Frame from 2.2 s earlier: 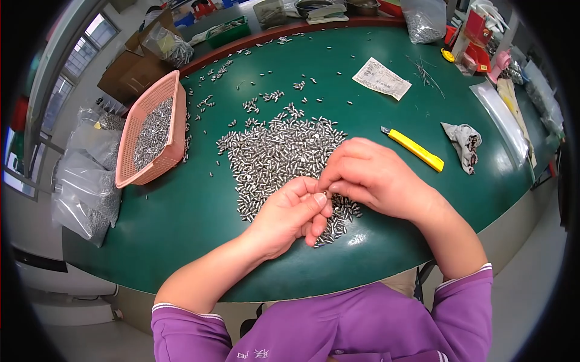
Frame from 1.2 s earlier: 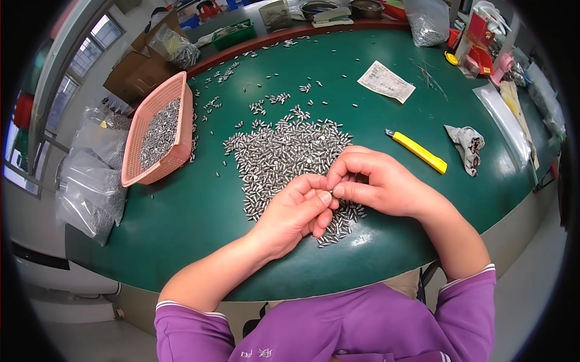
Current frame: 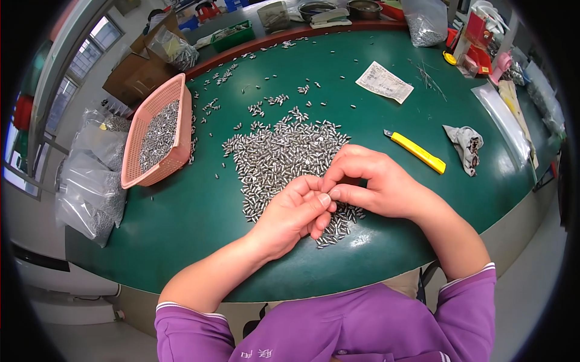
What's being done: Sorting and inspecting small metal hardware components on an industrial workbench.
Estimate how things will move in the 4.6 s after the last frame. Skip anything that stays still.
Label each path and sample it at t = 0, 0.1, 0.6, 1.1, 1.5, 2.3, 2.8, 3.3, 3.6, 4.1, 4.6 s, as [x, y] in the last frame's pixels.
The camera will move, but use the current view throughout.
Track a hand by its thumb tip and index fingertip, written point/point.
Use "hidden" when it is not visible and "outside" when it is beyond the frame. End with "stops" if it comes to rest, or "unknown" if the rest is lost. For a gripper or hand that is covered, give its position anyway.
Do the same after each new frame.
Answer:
left hand: [323, 192]/[330, 188] [324, 193]/[330, 190] [313, 183]/[330, 187] [313, 183]/[332, 188] unknown
right hand: [337, 192]/[333, 185] [337, 189]/[333, 182] [359, 173]/[358, 165] [360, 170]/[358, 164] [357, 167]/[359, 164] [343, 178]/[343, 174] [361, 157]/[358, 151] [356, 171]/[355, 165] [338, 193]/[334, 186] [355, 169]/[352, 162] [340, 190]/[338, 182]

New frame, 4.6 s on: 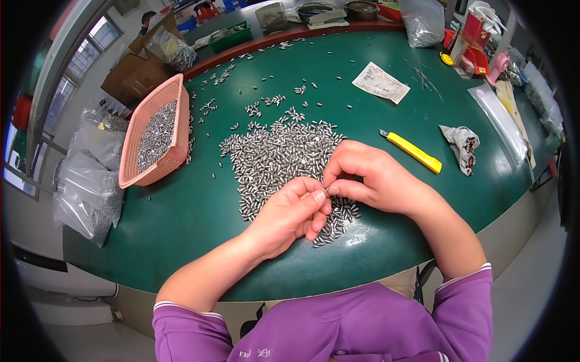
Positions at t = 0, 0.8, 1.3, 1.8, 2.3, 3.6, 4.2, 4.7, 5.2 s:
left hand: [320, 191]/[326, 192] [310, 185]/[328, 188] [314, 188]/[328, 191] [321, 194]/[327, 186] [303, 179]/[323, 183] [306, 177]/[323, 183] [308, 174]/[323, 180] [318, 183]/[325, 178] [315, 179]/[320, 182]
right hand: [336, 189]/[334, 182] [354, 182]/[349, 176] [356, 180]/[352, 173] [333, 196]/[331, 186] [359, 168]/[354, 162] [404, 175]/[391, 160] [360, 167]/[358, 159] [335, 171]/[331, 163] [347, 158]/[339, 150]

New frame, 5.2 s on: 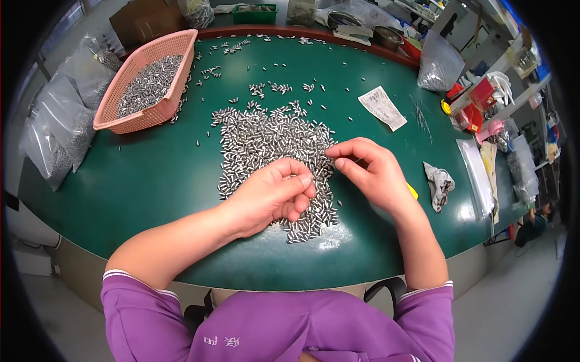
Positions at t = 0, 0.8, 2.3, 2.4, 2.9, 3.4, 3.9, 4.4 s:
right hand: [341, 164]/[335, 155] [336, 142]/[341, 119] [359, 177]/[352, 163] [356, 178]/[350, 164] [345, 171]/[338, 151] [323, 187]/[312, 161] [367, 154]/[363, 143] [354, 175]/[352, 167]

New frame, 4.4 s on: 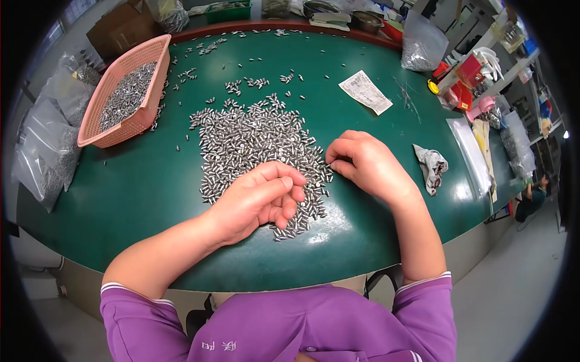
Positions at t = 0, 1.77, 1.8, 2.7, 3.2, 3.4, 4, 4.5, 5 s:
small silver metal piece: hidden hidden hidden hidden hidden [322, 167] [298, 181] hidden hidden
right hand: [340, 164]/[337, 157] [337, 177]/[337, 166] [337, 176]/[336, 166] [348, 178]/[344, 164] [354, 182]/[349, 172] [335, 172]/[325, 162] [318, 165]/[311, 151] [314, 161]/[313, 155] [307, 170]/[302, 164]

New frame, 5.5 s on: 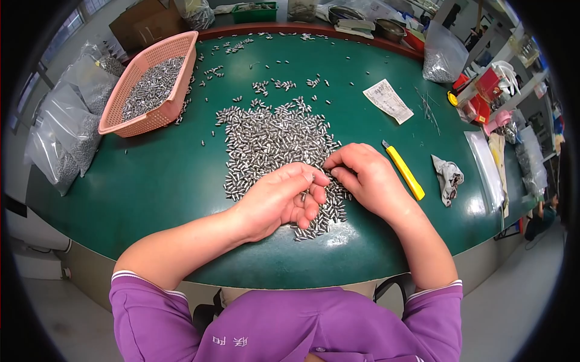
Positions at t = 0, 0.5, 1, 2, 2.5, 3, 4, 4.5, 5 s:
small silver metal piece: hidden hidden hidden hidden hidden hidden hidden [324, 171] [309, 172]
handful of small silver metal pieces: [304, 193] [304, 192] [305, 192] hidden hidden hidden [291, 187] [295, 188] [298, 188]
left hand: [310, 173]/[324, 181] [319, 183]/[323, 183] [311, 174]/[319, 184] [314, 175]/[323, 184] [312, 180]/[325, 175] [313, 179]/[322, 173] [302, 168]/[306, 160] [309, 175]/[315, 168] [305, 167]/[313, 172]
right hand: [338, 172]/[334, 165] [327, 181]/[321, 159] [334, 178]/[331, 168] [333, 170]/[332, 163] unknown

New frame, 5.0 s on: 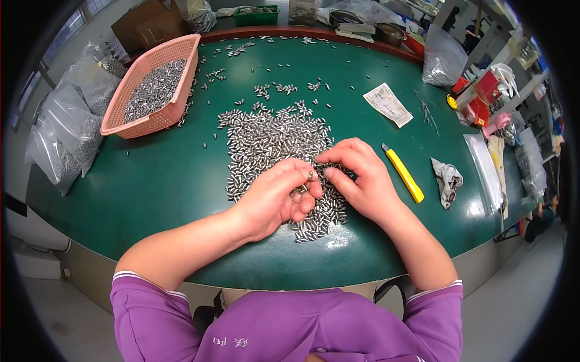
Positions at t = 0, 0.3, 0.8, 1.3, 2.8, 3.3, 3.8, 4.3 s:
right hand: [329, 174]/[326, 161] [324, 175]/[321, 165] [328, 174]/[324, 165] [326, 179]/[327, 169] [325, 177]/[323, 169] [326, 174]/[326, 166] [342, 170]/[340, 153] [341, 177]/[338, 168]

